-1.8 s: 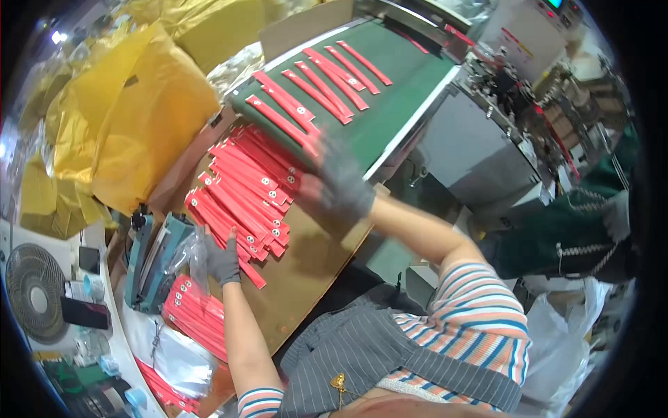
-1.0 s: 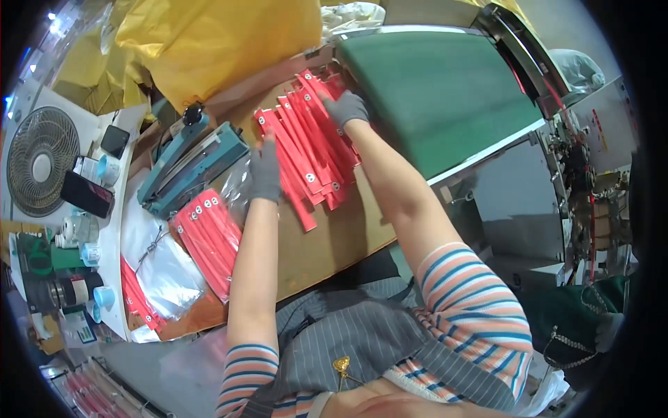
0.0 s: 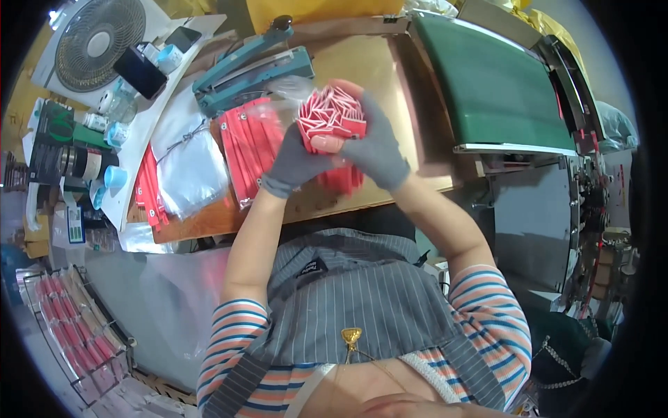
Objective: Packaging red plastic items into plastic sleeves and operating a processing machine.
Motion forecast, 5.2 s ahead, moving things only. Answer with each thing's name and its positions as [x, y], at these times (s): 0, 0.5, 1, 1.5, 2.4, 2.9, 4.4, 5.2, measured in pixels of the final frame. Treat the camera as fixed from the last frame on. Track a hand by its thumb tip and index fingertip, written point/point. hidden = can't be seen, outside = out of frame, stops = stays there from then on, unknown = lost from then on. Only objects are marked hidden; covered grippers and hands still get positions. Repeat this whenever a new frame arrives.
bunch of red chopstick packets: [333, 131] [350, 230] [348, 222] [351, 99] [294, 120] [273, 126] [159, 266] [199, 278]
small clear plastic sleeve: [289, 96] [293, 156] [346, 194] [353, 103] [294, 109] [271, 120] [155, 263] [199, 278]
sealed pack of red packets: [254, 148] [254, 148] [254, 148] [254, 148] [254, 148] [254, 148] [178, 262] [213, 277]
teal heat sealer lever: [242, 57] [242, 57] [242, 57] [242, 57] [233, 57] [228, 57] [244, 52] [244, 52]
large translucent plastic bag: [188, 287] [188, 287] [188, 287] [188, 287] [188, 287] [188, 287] [184, 302] [197, 295]
left hand: [343, 163]/[335, 113] [283, 136]/[297, 127] [338, 256]/[324, 259] [302, 105]/[293, 115] [262, 80]/[229, 26] [256, 101]/[253, 99] [147, 309]/[140, 305] [179, 350]/[193, 355]
right hand: [318, 154]/[328, 85] [340, 160]/[307, 145] [365, 239]/[348, 212] [400, 76]/[397, 69] [323, 65]/[324, 56] [238, 13]/[254, 8] [168, 256]/[150, 227] [201, 239]/[179, 234]

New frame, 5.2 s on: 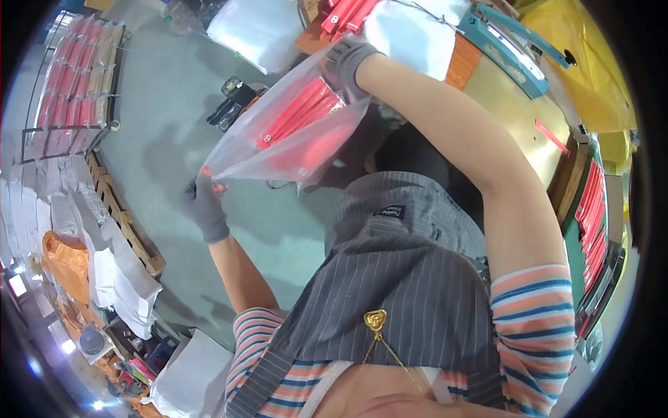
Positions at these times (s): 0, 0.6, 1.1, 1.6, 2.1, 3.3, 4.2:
large translucent plastic bag: [287, 131] [341, 114] stops
bunch of red chopstick packets: hidden [567, 163] [557, 161] [550, 137] [535, 144] stops
left hand: [204, 169]/[215, 188] [337, 31]/[320, 8] [537, 145]/[536, 118] [534, 141]/[528, 115] [511, 123]/[505, 106] stops
right hand: [356, 92]/[333, 66] [477, 155]/[504, 143] [537, 214]/[553, 217] [527, 157]/[536, 153] [514, 199]/[520, 200] stops

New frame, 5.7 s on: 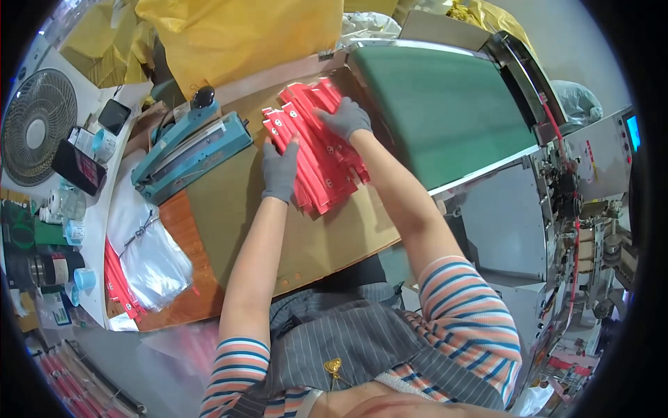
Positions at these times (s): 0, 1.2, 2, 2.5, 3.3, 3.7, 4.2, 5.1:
teal heat sealer lever: [173, 136] [173, 136] [173, 136] [173, 136] [173, 136] [173, 136] [179, 140] [188, 146]
bunch of red chopstick packets: [315, 144] [270, 240] [300, 308] [316, 303] [302, 282] [292, 191] [306, 251] [230, 198]
small clear plastic sleeve: hidden hidden [159, 267] [223, 256] [299, 279] [299, 199] [310, 254] [228, 194]
left hand: [298, 137]/[277, 137] [291, 267]/[270, 219] [146, 267]/[148, 263] [192, 235]/[209, 244] [283, 290]/[278, 298] [208, 190]/[213, 168] [257, 184]/[254, 156] [202, 177]/[204, 172]
right hand: [323, 107]/[352, 102] [258, 282]/[252, 203] [260, 259]/[248, 259] [295, 246]/[270, 240] [313, 265]/[321, 254] [328, 165]/[333, 142] [315, 227]/[317, 196] [210, 103]/[223, 99]

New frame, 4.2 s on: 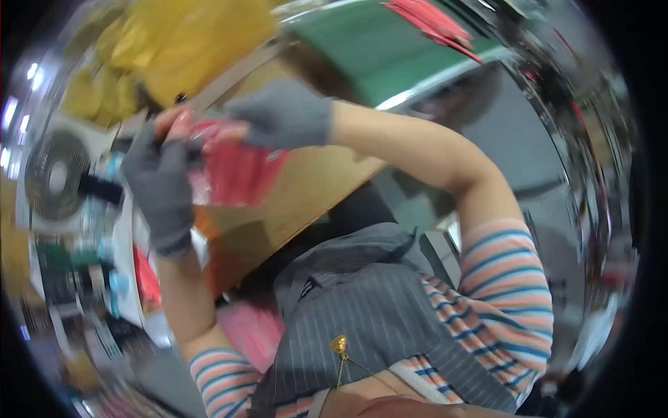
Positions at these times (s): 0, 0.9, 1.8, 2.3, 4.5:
bunch of red chopstick packets: [235, 162] [211, 183] [204, 211] stops
small clear plastic sleeve: [232, 159] [208, 180] [203, 209] stops
left hand: [182, 123]/[180, 110] [192, 174]/[195, 173] [179, 196]/[179, 205] [431, 67]/[434, 79] [446, 65]/[438, 67]
right hand: [231, 139]/[234, 124] [180, 116]/[189, 110] [451, 186]/[451, 197] [542, 157]/[537, 164] [549, 127]/[547, 128]

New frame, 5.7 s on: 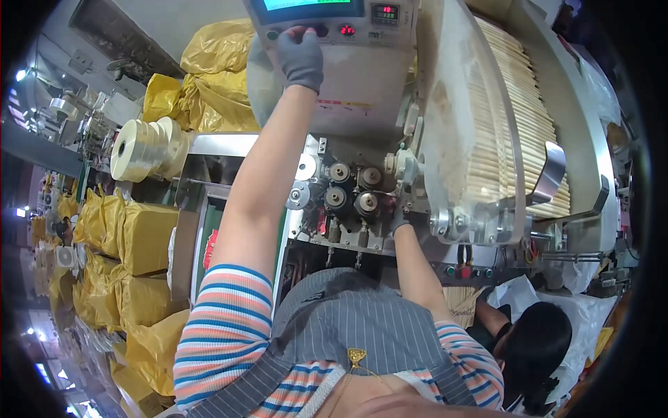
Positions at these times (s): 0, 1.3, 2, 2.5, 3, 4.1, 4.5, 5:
bare wooden chopstick: hidden hidden [314, 249] [179, 293] hidden hidden hidden hidden
left hand: [319, 28]/[313, 28] [270, 242]/[275, 239] [313, 239]/[317, 238] [175, 294]/[175, 289] [193, 284]/[195, 275] [261, 260]/[268, 259] [278, 247]/[285, 247] [315, 228]/[318, 230]
right hand: [395, 197]/[394, 200] [388, 197]/[385, 198] [308, 264]/[313, 267] [329, 246]/[332, 252] [296, 254]/[298, 260] [390, 196]/[393, 200] stops

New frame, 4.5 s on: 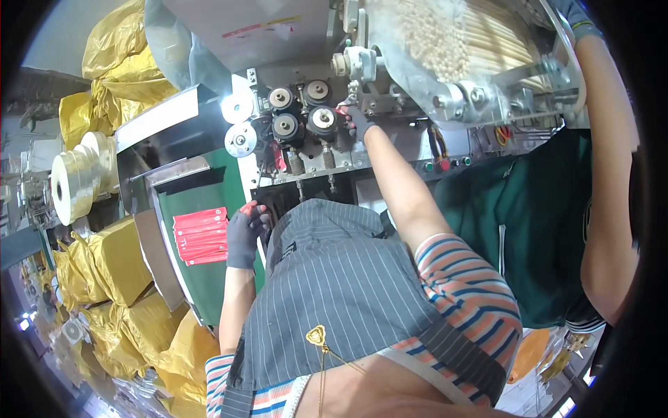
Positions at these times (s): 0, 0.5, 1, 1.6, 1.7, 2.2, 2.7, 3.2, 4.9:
left hand: [245, 206]/[252, 203] [274, 170]/[278, 170] [332, 98]/[330, 98] [299, 79]/[299, 74] [288, 90]/[285, 79] [248, 133]/[241, 124] outside outside [302, 127]/[299, 126]
right hand: [339, 108]/[343, 112] [341, 106]/[344, 110] [358, 114]/[352, 116] [402, 162]/[397, 159] [398, 164]/[393, 162] [398, 171]/[398, 173] [405, 171]/[403, 172] [415, 178]/[412, 177] [405, 191]/[401, 190]

